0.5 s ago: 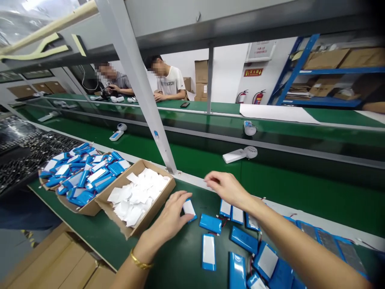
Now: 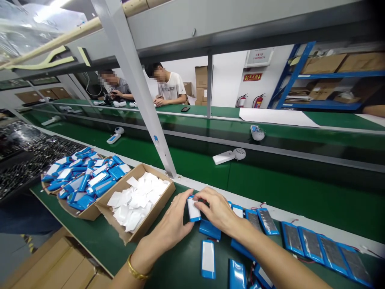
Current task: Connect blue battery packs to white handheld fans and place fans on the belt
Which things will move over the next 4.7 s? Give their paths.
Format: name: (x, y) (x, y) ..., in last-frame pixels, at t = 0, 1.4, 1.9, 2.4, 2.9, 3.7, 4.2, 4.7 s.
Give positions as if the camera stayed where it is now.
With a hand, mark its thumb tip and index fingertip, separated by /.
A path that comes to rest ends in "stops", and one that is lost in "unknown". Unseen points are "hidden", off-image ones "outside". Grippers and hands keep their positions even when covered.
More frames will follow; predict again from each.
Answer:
white handheld fan: (229, 156) (229, 156) (203, 143) (267, 165) (293, 178) (315, 174) (230, 155) (224, 145)
blue battery pack: (194, 209) (217, 179) (282, 189) (306, 175) (348, 210) (320, 197) (228, 162) (218, 150)
blue battery pack: hidden (264, 220) (264, 220) (264, 220) (264, 220) (264, 219) (265, 218) (258, 211)
left hand: (191, 221)/(193, 192) (206, 175)/(214, 170) (207, 145)/(204, 143) (254, 164)/(258, 161) (264, 178)/(268, 170) (258, 175)/(258, 167) (219, 153)/(217, 152) (258, 161)/(256, 151)
right hand: (198, 203)/(194, 203) (228, 179)/(223, 177) (286, 189)/(280, 190) (284, 183)/(277, 178) (282, 193)/(267, 179) (260, 182)/(252, 181) (276, 219)/(267, 202) (273, 220)/(262, 203)

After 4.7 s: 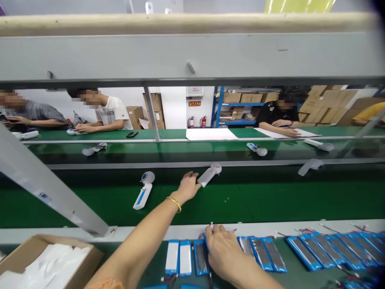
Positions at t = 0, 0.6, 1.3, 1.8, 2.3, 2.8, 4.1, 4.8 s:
white handheld fan: (209, 174) (202, 170) (188, 240) (174, 249) (169, 256) (164, 194) (83, 231) (83, 231)
blue battery pack: (209, 239) (206, 237) (198, 232) (183, 258) (184, 257) (167, 201) (70, 247) (70, 247)
blue battery pack: outside outside outside outside outside outside (196, 280) (188, 283)
left hand: (200, 184)/(198, 174) (201, 176)/(197, 168) (188, 215)/(195, 201) (183, 219)/(190, 205) (184, 219)/(191, 208) (169, 188)/(169, 188) outside outside
right hand: (217, 249)/(208, 231) (212, 240)/(205, 235) (204, 227)/(200, 212) (199, 232)/(187, 234) (191, 222)/(184, 224) outside/(161, 287) (198, 252)/(194, 273) (192, 260)/(185, 259)

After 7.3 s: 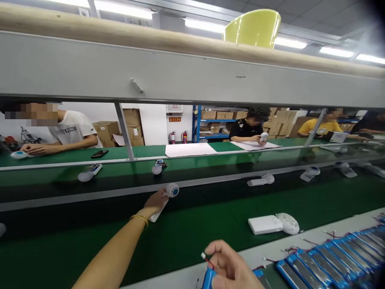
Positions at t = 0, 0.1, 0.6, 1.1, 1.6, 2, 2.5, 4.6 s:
white handheld fan: (164, 201) (170, 209) outside (145, 247) (109, 240) stops
white handheld fan: (274, 224) (274, 224) (274, 224) (274, 224) (274, 224) (232, 236) (185, 264) (94, 238)
white handheld fan: (261, 181) (261, 181) (261, 181) (261, 181) (261, 181) (261, 181) (261, 181) (195, 205)
blue battery pack: hidden (203, 288) outside (142, 270) (104, 254) stops
blue battery pack: hidden hidden outside outside outside outside outside (84, 251)
left hand: (170, 196)/(169, 194) (174, 201)/(173, 200) (181, 243)/(183, 237) (153, 223)/(156, 227) (154, 220)/(153, 204) (223, 249)/(229, 227) (181, 251)/(189, 235) (198, 206)/(194, 203)

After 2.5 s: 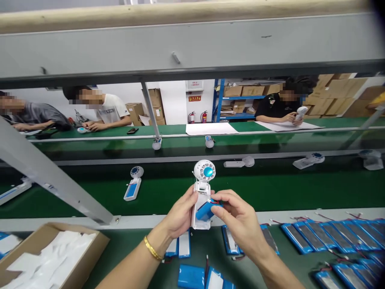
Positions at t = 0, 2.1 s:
white handheld fan: (203, 191) (139, 183)
white handheld fan: (239, 162) (211, 171)
blue battery pack: (206, 210) (134, 189)
left hand: (199, 192)/(205, 185) (213, 173)/(210, 172)
right hand: (214, 206)/(211, 199) (235, 231)/(227, 234)

